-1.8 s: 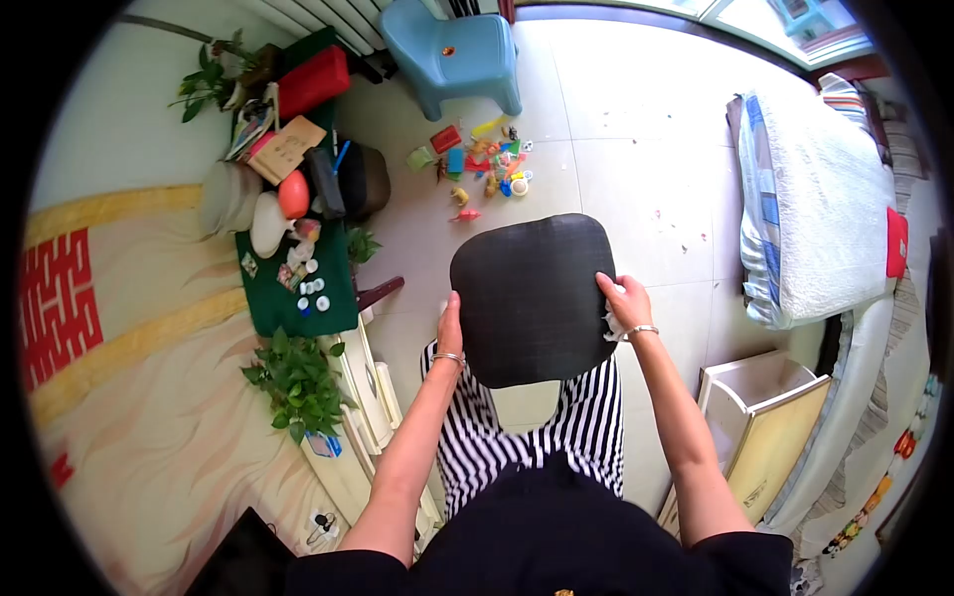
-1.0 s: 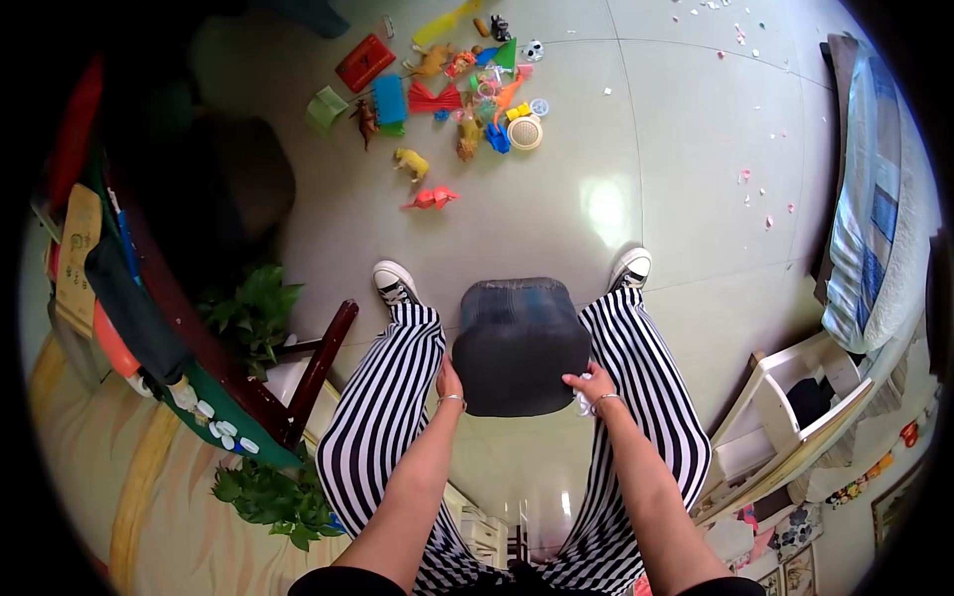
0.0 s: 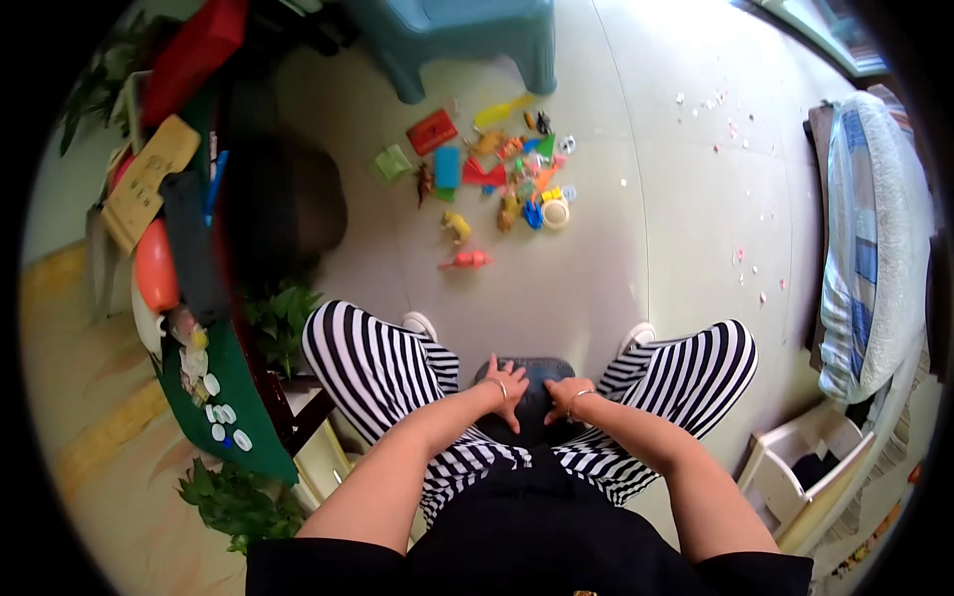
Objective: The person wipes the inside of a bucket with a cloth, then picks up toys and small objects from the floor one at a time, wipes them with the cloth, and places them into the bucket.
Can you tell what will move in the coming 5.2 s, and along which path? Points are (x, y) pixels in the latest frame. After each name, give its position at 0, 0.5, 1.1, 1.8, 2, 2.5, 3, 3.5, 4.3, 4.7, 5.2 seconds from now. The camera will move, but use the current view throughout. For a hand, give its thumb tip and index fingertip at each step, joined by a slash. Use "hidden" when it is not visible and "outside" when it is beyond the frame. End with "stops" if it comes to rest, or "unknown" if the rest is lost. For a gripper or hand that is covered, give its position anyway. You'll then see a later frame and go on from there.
gray bucket: (107, 261) (107, 261) (107, 261) (108, 265) (116, 245) (52, 280) (77, 242) (616, 244) (555, 313) (544, 294) (496, 242)
white wiping cloth: hidden hidden (283, 426) (110, 275) (109, 252) (79, 277) (133, 427) (687, 406) (485, 334) (525, 355) (579, 383)
left hand: (513, 433)/(523, 383) (507, 411)/(500, 389) (246, 440)/(224, 423) (87, 335)/(94, 329) (85, 306)/(99, 295) (63, 364)/(56, 354) unknown
right hand: (547, 425)/(551, 393) (508, 394)/(511, 377) (230, 420)/(229, 401) (85, 281)/(96, 269) (84, 258)/(95, 247) (53, 285)/(57, 263) unknown

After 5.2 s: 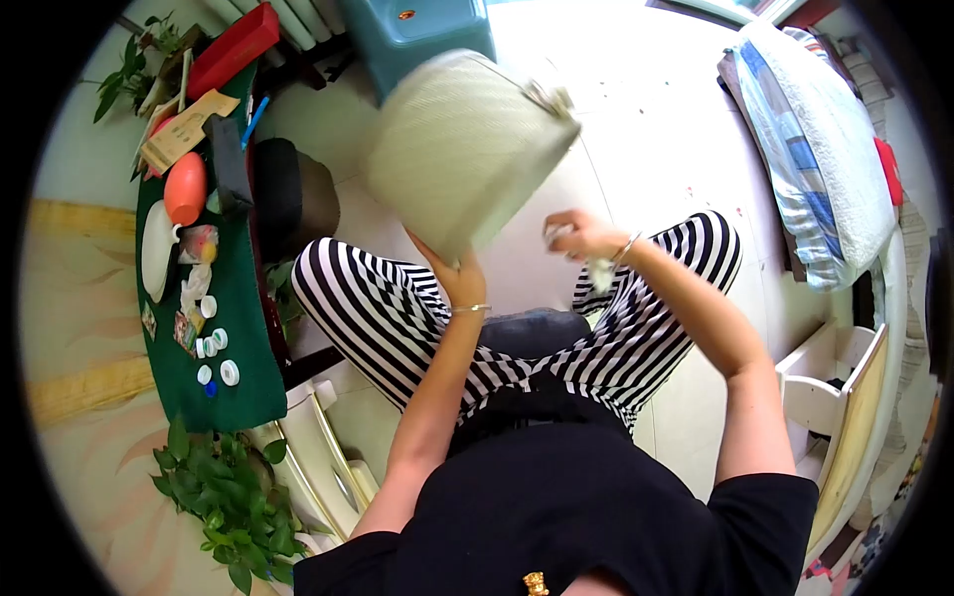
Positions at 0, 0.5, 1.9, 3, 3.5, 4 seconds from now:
gray bucket: (470, 153) (584, 131) (582, 160) stops
white wiping cloth: (559, 235) (685, 169) hidden (534, 213) (521, 216) (548, 189)
left hand: (463, 241)/(425, 221) (549, 179)/(550, 168) (540, 165)/(527, 160) (507, 185)/(507, 172) (519, 175)/(524, 166) (518, 163)/(511, 159)
right hand: (549, 243)/(544, 233) (638, 131)/(648, 144) (598, 193)/(604, 214) (539, 192)/(537, 187) (528, 203)/(527, 201) (549, 159)/(538, 165)

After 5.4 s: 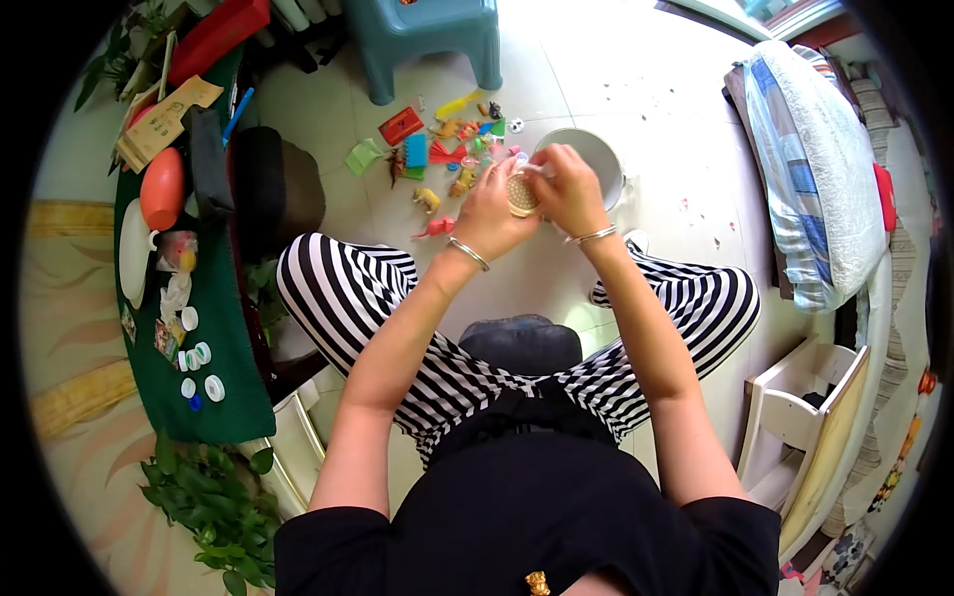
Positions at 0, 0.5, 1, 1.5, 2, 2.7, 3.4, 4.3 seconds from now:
white wiping cloth: (531, 168) (552, 167) (539, 206) (520, 201) (568, 260) (582, 206) (571, 199) (495, 222)
round cream toy basket: (520, 194) (534, 198) (507, 202) (510, 192) (547, 206) (575, 170) (573, 172) (562, 173)
left hand: (535, 211)/(516, 159) (527, 190)/(551, 185) (478, 177)/(520, 181) (489, 173)/(522, 183) (541, 200)/(543, 189) (571, 167)/(561, 160) (570, 178)/(565, 174) (476, 207)/(475, 204)
right hand: (534, 176)/(542, 167) (555, 171)/(557, 171) (534, 213)/(542, 211) (521, 210)/(527, 200) (571, 207)/(573, 207) (585, 171)/(586, 174) (575, 172)/(574, 178) (491, 203)/(493, 207)

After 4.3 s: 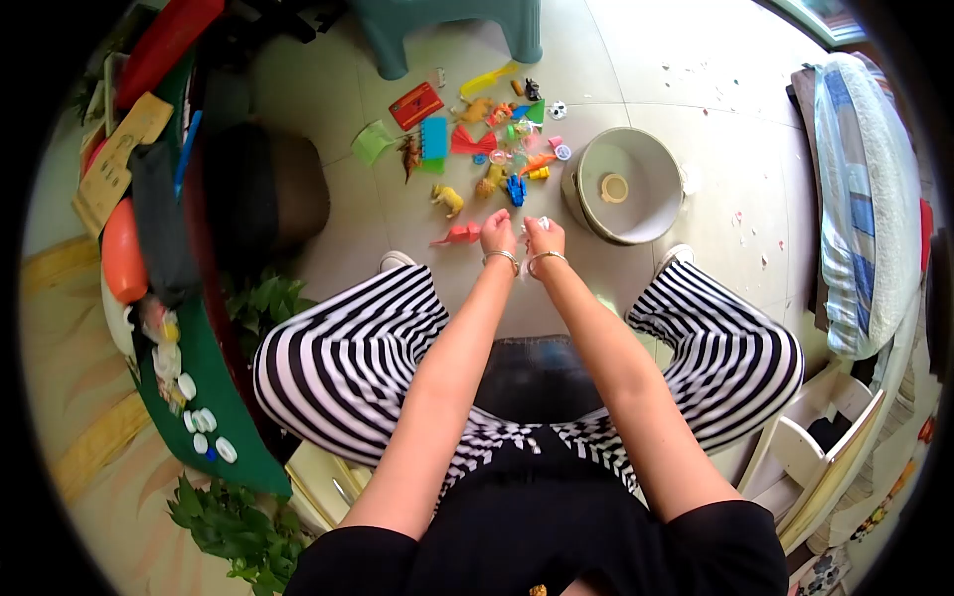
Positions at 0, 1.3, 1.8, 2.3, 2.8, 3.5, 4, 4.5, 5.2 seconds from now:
white wiping cloth: (528, 241) (606, 310) (665, 277) (644, 260) (616, 256) (619, 264) (608, 281) (579, 322) (600, 292)
blue toy robot: (516, 189) (580, 251) (624, 317) (615, 314) (574, 288) (581, 304) (539, 246) (552, 233) (552, 246)
left hand: (506, 218)/(505, 211) (563, 230)/(590, 222) (608, 275)/(647, 282) (604, 287)/(645, 273) (558, 245)/(594, 249) (582, 243)/(598, 271) (517, 214)/(560, 228) (525, 212)/(560, 204) (523, 200)/(577, 216)
right hand: (524, 217)/(526, 222) (611, 303)/(621, 293) (696, 220)/(670, 223) (658, 244)/(639, 231) (643, 258)/(642, 239) (630, 261)/(636, 250) (607, 281)/(611, 259) (599, 309)/(605, 291) (612, 285)/(613, 272)

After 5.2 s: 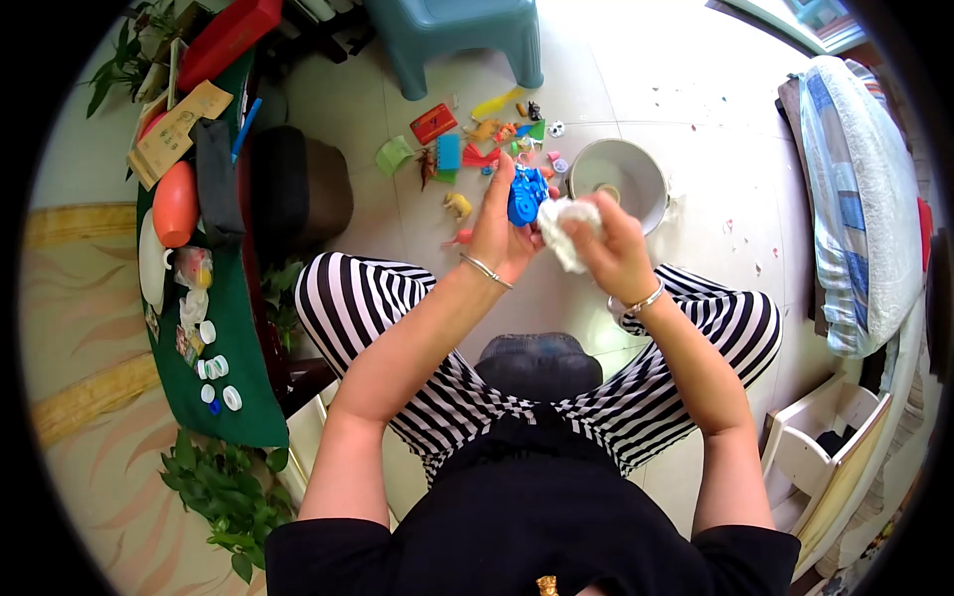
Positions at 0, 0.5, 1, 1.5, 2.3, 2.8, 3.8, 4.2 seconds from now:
white wiping cloth: (563, 228) (589, 235) (616, 204) (622, 193) (552, 223) (509, 213) (553, 178) (600, 162)
blue toy robot: (526, 197) (548, 192) (594, 183) (609, 175) (581, 176) stops
toy lion: (508, 195) (508, 195) (508, 195) (508, 195) (508, 195) (495, 178) (497, 165) (577, 227)
left hand: (501, 157)/(545, 175) (563, 195)/(559, 174) (597, 172)/(597, 177) (608, 163)/(605, 169) (538, 204)/(547, 202) (491, 199)/(483, 194) (503, 189)/(492, 183) (569, 236)/(566, 221)
right hand: (572, 221)/(574, 214) (584, 216)/(578, 217) (614, 190)/(611, 186) (620, 180)/(619, 177) (549, 208)/(547, 211) (508, 202)/(507, 206) (545, 176)/(547, 177) (591, 180)/(604, 166)

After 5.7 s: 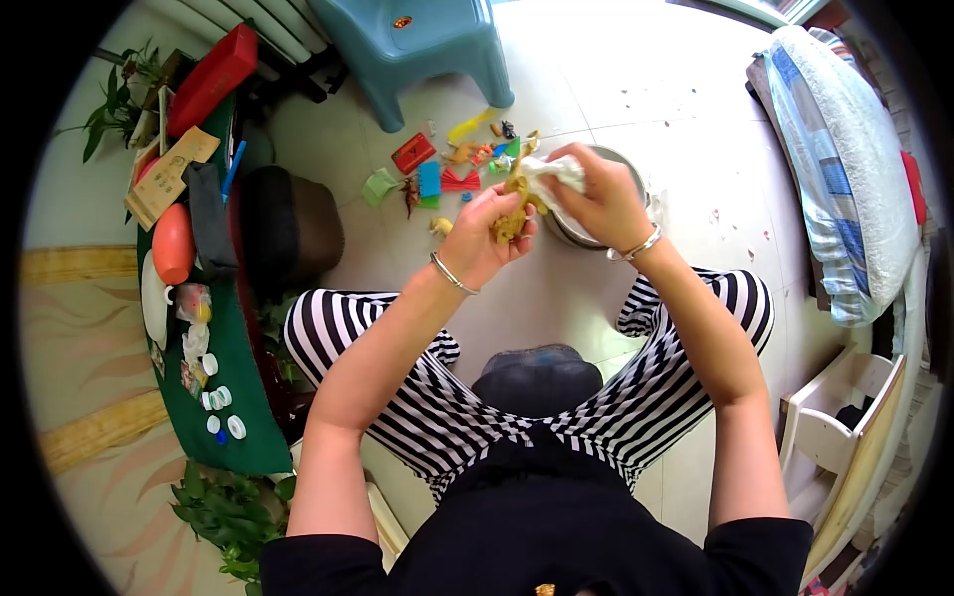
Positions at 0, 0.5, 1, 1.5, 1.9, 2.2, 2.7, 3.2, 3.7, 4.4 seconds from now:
white wiping cloth: (552, 177) (549, 169) (573, 147) (525, 204) (524, 199) (538, 191) (556, 179) (567, 187) (561, 217) (604, 196)
toy lion: (516, 197) (514, 194) (519, 195) (516, 171) (475, 150) (483, 150) (499, 162) (514, 177) (558, 186) (601, 178)
left hand: (516, 198)/(529, 192) (500, 179)/(527, 181) (496, 175)/(521, 185) (496, 178)/(512, 187) (464, 156)/(494, 160) (473, 162)/(499, 161) (479, 174)/(515, 168) (486, 174)/(507, 177) (526, 177)/(530, 182) (588, 178)/(576, 174)
right hand: (551, 175)/(557, 155) (548, 174)/(554, 162) (567, 154)/(570, 140) (532, 198)/(535, 180) (520, 202)/(521, 187) (536, 198)/(536, 177) (551, 185)/(550, 164) (554, 183)/(550, 169) (554, 210)/(552, 206) (601, 188)/(600, 190)

